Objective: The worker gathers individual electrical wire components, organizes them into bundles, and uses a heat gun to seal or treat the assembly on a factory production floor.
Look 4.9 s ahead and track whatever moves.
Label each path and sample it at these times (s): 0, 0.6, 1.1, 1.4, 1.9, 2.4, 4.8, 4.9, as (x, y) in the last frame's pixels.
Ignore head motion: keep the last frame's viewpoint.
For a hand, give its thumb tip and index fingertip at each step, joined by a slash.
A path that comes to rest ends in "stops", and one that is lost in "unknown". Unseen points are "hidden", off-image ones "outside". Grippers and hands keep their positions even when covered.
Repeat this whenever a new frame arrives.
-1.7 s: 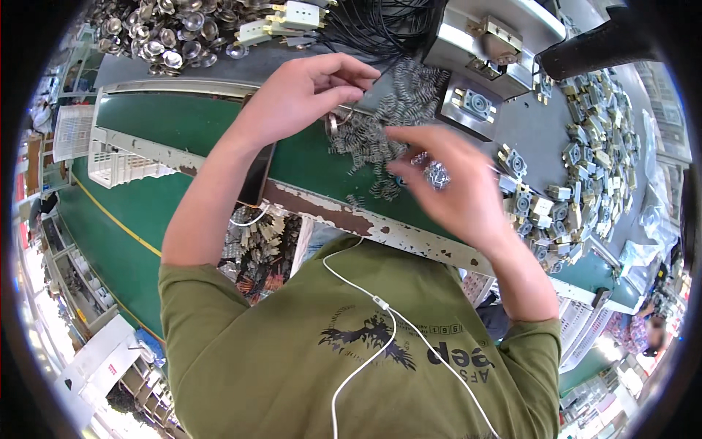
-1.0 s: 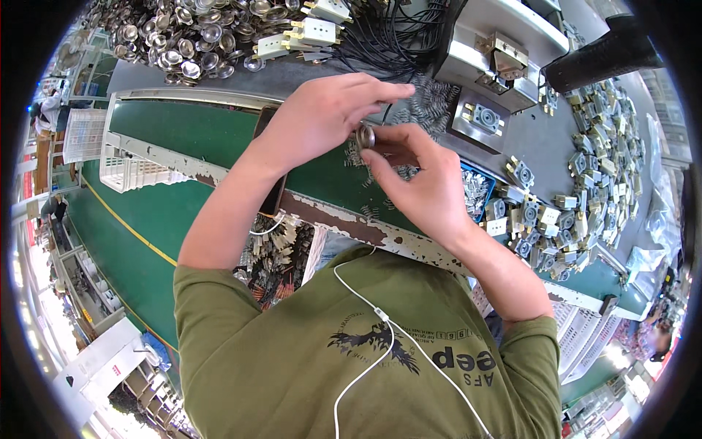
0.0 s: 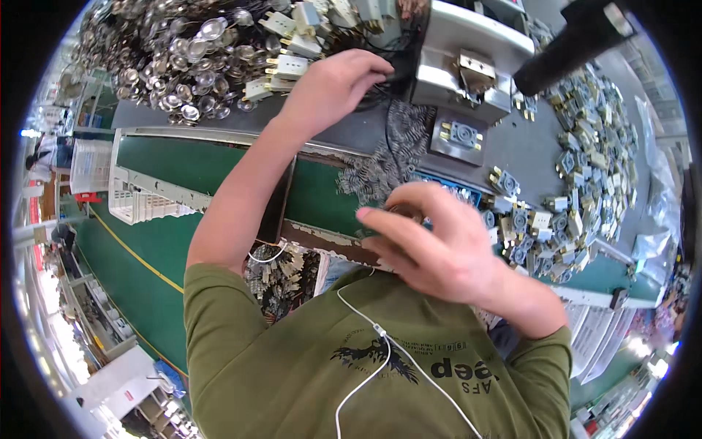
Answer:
round metal cap with black wire: (404, 214) hidden hidden hidden (487, 161) (499, 139) (461, 133) (461, 134)
black electric screwdriver: (570, 49) (570, 49) (570, 49) (570, 49) (570, 49) (570, 49) (569, 72) (569, 70)
left hand: (377, 80)/(386, 70) (453, 133)/(457, 129) (438, 175)/(450, 157) (425, 173)/(434, 166) (430, 149)/(431, 142) (442, 158)/(444, 154) (455, 141)/(446, 122) (453, 141)/(445, 122)
right hand: (386, 235)/(369, 217) (450, 222)/(447, 211) (476, 204)/(477, 192) (469, 192)/(461, 172) (483, 162)/(472, 141) (506, 144)/(498, 120) (595, 24)/(589, 15) (586, 18)/(581, 11)

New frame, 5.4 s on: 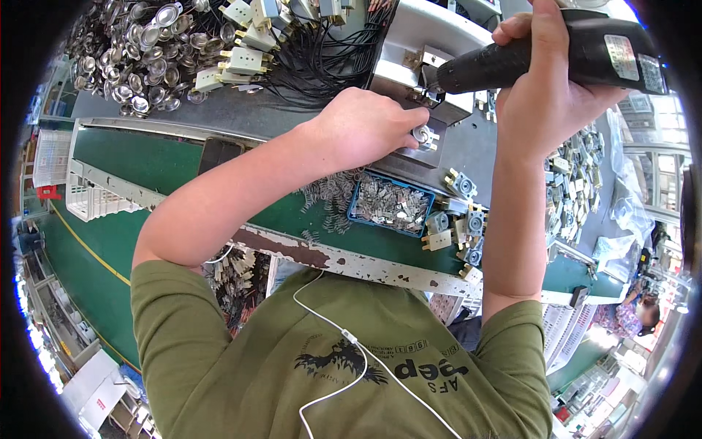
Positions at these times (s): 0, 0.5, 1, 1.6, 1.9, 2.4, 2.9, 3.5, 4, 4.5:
black electric screwdriver: (554, 55) (502, 36) (542, 95) (521, 105) (514, 106) (527, 137) (561, 114) (561, 69) (545, 29) (555, 104)
left hand: (412, 142)/(405, 124) (409, 144)/(405, 124) (412, 142)/(405, 120) (412, 138)/(410, 118) (408, 142)/(409, 121) (418, 151)/(423, 138) (386, 209)/(388, 208) (398, 212)/(405, 206) (396, 210)/(403, 205) (400, 140)/(398, 136)
right hand: (598, 48)/(584, 28) outside (527, 43)/(547, 46) (504, 47)/(523, 47) (497, 55)/(520, 51) (560, 74)/(572, 66) (592, 41)/(606, 49) (548, 16)/(575, 29) outside (550, 39)/(567, 35)

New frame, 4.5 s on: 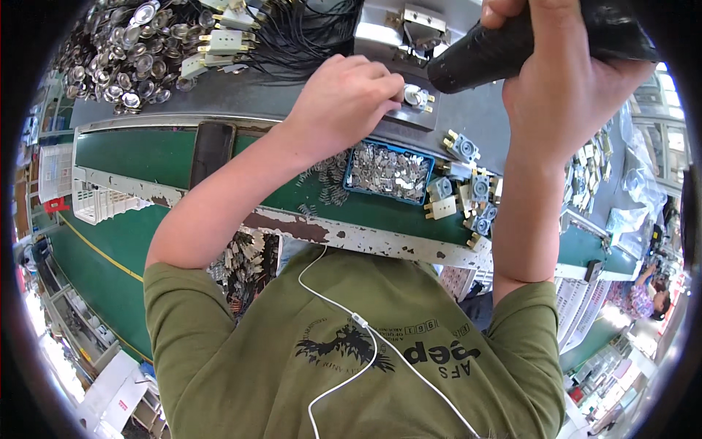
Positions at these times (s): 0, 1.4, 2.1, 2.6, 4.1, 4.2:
round metal cap with black wire: (415, 95) (411, 96) (410, 115) hidden hidden hidden
gray switch housing with brass terminals: (417, 100) (417, 100) (413, 120) hidden hidden hidden
black electric screwdriver: (543, 38) (466, 22) (568, 40) outside stops
bundle of black wires with white switch housings: (280, 35) (280, 35) (280, 35) (280, 35) (286, 19) (290, 17)
left hand: (392, 106)/(389, 101) (390, 105)/(388, 87) (393, 130)/(409, 109) (210, 48)/(218, 21) (357, 4)/outside (364, 1)/outside
right hand: outside outside outside/(605, 8) (358, 101)/(348, 45) outside outside

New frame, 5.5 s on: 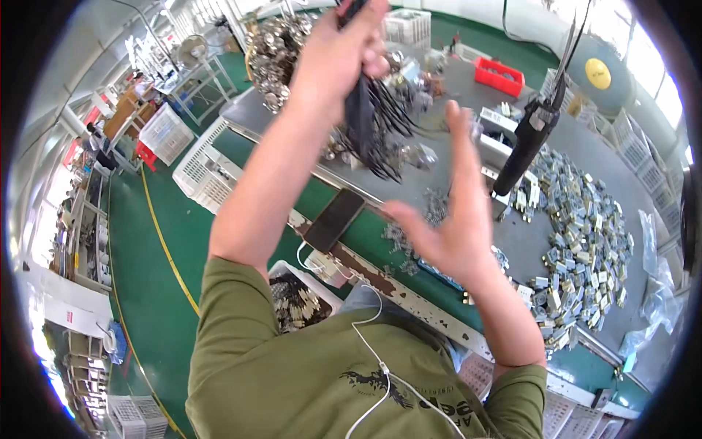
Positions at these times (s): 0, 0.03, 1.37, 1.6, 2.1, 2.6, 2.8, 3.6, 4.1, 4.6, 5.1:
bundle of black wires with white switch housings: (371, 115) (375, 116) (359, 164) (297, 222) (178, 291) (245, 320) (261, 303) (286, 310) (287, 318) (292, 300) (312, 290)
left hand: (386, 8)/(384, 32) (387, 7)/(389, 32) (392, 57)/(389, 92) (353, 38)/(330, 62) (149, 212)/(148, 222) (203, 277)/(207, 285) (235, 282)/(234, 286) (297, 314)/(295, 314) (288, 328)/(289, 325) (302, 305)/(298, 309) (316, 292)/(320, 285)
right hand: (406, 186)/(460, 111) (375, 188)/(439, 103) (360, 185)/(370, 169) (290, 179)/(307, 169) (331, 147)/(329, 96) (426, 128)/(414, 126) (423, 147)/(416, 130) (385, 159)/(382, 142) (367, 163)/(363, 152) (368, 169)/(366, 157) (329, 193)/(325, 180)

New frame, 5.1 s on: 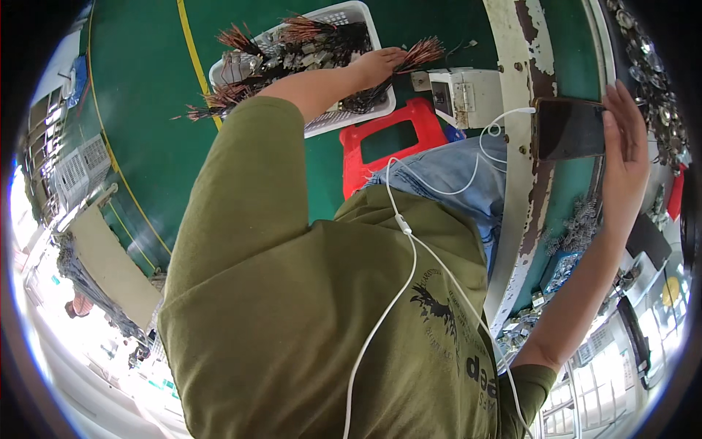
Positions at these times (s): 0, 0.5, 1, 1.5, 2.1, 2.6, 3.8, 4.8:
bundle of black wires with white switch housings: (384, 71) (382, 65) (346, 69) (356, 77) (334, 89) stops
left hand: (382, 73)/(392, 66) (392, 64)/(398, 59) (335, 84)/(333, 79) (360, 86)/(358, 79) (315, 116)/(323, 95) (299, 129)/(299, 134) (282, 78)/(281, 80) (253, 80)/(246, 75)
right hand: (613, 114)/(617, 88) (578, 87)/(582, 60) (582, 88)/(586, 61) (603, 134)/(612, 107) (621, 182)/(631, 157) (620, 177)/(628, 149) (612, 157)/(617, 131) (646, 212)/(665, 195)

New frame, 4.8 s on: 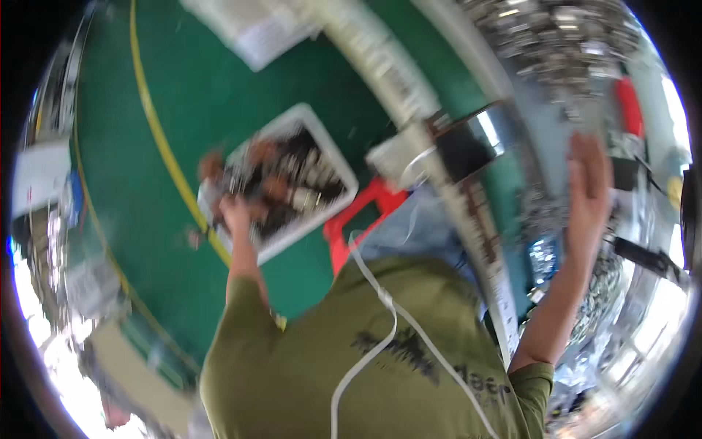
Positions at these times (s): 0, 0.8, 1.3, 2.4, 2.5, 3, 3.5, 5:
bundle of black wires with round metal caps: hidden (603, 21) (603, 21) (580, 25) (589, 30) (604, 31) hidden (655, 122)
left hand: (238, 197)/(231, 193) (435, 56)/(437, 40) (433, 65)/(439, 52) (432, 69)/(440, 61) (431, 69)/(439, 62) (437, 66)/(443, 60) (443, 66)/(449, 61) unknown

